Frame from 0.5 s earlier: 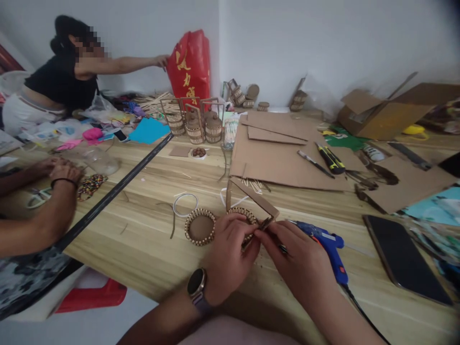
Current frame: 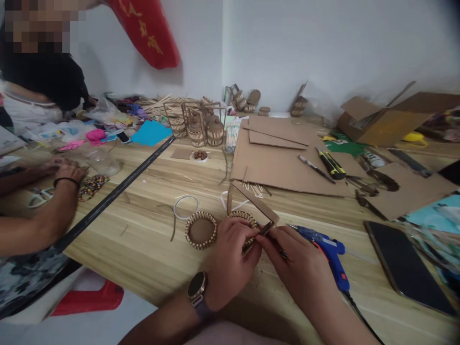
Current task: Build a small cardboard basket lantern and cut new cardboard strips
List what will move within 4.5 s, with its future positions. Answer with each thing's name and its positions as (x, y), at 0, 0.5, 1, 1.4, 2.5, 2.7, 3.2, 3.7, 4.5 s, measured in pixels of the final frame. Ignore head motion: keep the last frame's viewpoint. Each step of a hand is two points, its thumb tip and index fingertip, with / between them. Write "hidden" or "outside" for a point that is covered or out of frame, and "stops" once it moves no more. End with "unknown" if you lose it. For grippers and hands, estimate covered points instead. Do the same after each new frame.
narrow cardboard strip: (259, 233) (263, 230) (272, 227) (270, 228) (272, 226) (272, 226) (272, 226) stops
left hand: (256, 239)/(260, 236) (250, 250)/(249, 246) (257, 250)/(254, 249) (262, 249)/(254, 244) (257, 244)/(255, 244) (257, 244)/(255, 243) (258, 245)/(255, 242) (256, 242)/(253, 240) (256, 241)/(253, 242)
right hand: (262, 234)/(263, 244) (265, 229)/(268, 240) (272, 228)/(273, 234) (272, 229)/(272, 234) (272, 228)/(272, 235) (273, 228)/(273, 235) (272, 228)/(272, 234) (269, 224)/(269, 228) (271, 224)/(272, 232)

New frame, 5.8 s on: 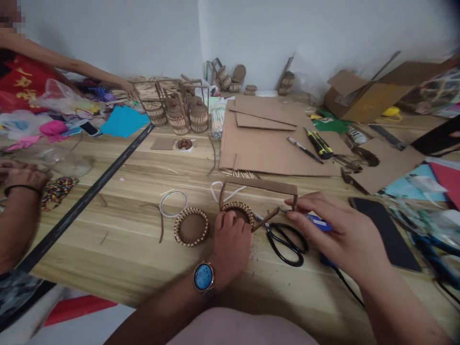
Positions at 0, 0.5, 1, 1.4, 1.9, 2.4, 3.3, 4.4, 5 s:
narrow cardboard strip: (266, 218) (265, 220) (277, 204) (263, 203) stops
blue hot glue gun: (319, 222) (319, 222) (319, 222) (319, 222) (319, 222) (346, 231) (284, 236) (273, 232) (271, 231)
left hand: (251, 232)/(247, 234) (250, 233)/(246, 235) (251, 236)/(245, 233) (249, 233)/(245, 235) (249, 234)/(245, 235) (244, 235)/(242, 239) (242, 232)/(239, 235) stops
right hand: (290, 214)/(287, 212) (260, 233)/(263, 230) (262, 220)/(259, 220) (327, 223)/(315, 218) (339, 267)/(330, 253) (330, 244)/(333, 244) (285, 261)/(282, 267) (284, 262)/(287, 270) (284, 261)/(285, 266)

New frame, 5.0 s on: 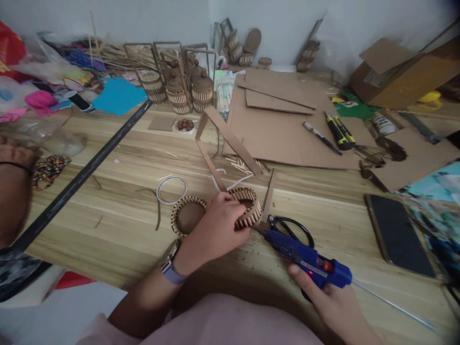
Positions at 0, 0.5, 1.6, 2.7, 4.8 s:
right hand: (290, 260)/(288, 262) (288, 262)/(288, 265) (293, 259)/(292, 251) unknown

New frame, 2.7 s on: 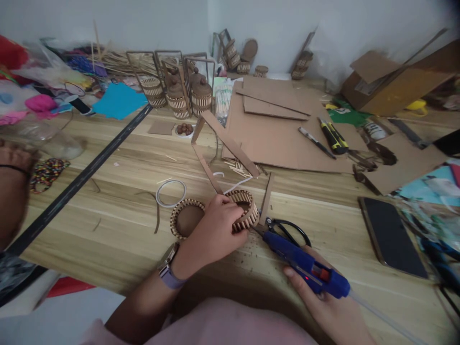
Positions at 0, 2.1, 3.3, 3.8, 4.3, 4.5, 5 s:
blue hot glue gun: hidden (314, 260) (314, 269) (314, 270) (315, 271) (314, 269) (318, 265)

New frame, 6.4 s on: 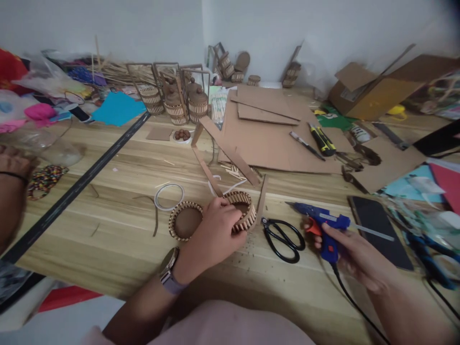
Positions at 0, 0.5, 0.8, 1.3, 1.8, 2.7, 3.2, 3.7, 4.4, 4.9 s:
narrow cardboard strip: (261, 199) (261, 199) (261, 199) (261, 198) (339, 218) (292, 216) hidden hidden (267, 248) (265, 248)
blue hot glue gun: (323, 223) (320, 214) (326, 212) (324, 218) stops
left hand: (240, 228)/(236, 233) (236, 226)/(235, 232) (237, 228)/(235, 233) (234, 231)/(235, 236) (244, 236)/(244, 241) (244, 233)/(244, 233) unknown
right hand: (317, 224)/(313, 228) (318, 226)/(324, 230) (330, 235)/(330, 228) (257, 205)/(261, 197) (289, 222)/(288, 223) (270, 235)/(271, 245) unknown

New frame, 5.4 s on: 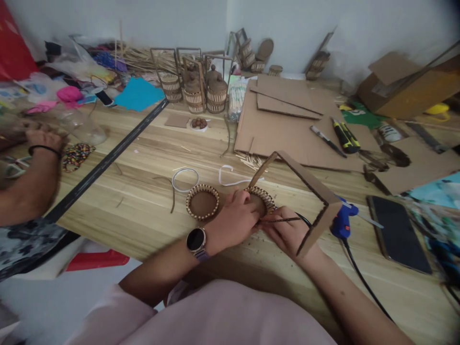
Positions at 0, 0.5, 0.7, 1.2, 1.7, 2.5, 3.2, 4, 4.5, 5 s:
small woven cardboard basket with bent handle: (259, 203) (259, 202) (259, 202) (259, 202) (258, 201) (258, 201) (259, 200) (259, 190) stops
narrow cardboard strip: (279, 220) (279, 216) (279, 217) (278, 215) (277, 214) (279, 214) (276, 215) (297, 208) (292, 213) (288, 213)
left hand: (259, 228)/(254, 222) (262, 226)/(254, 224) (262, 225)/(254, 223) (262, 224)/(254, 223) (258, 223)/(251, 219) (258, 218)/(253, 221) (265, 229)/(263, 217) (298, 208)/(301, 208) (290, 206)/(304, 209) (285, 212)/(304, 211)
right hand: (265, 224)/(259, 223) (264, 222)/(259, 221) (264, 222)/(259, 220) (263, 222)/(261, 221) (262, 222)/(259, 221) (262, 222)/(260, 222) (264, 221)/(260, 222) (324, 234)/(329, 258) (280, 227)/(285, 242) (274, 218)/(275, 228)

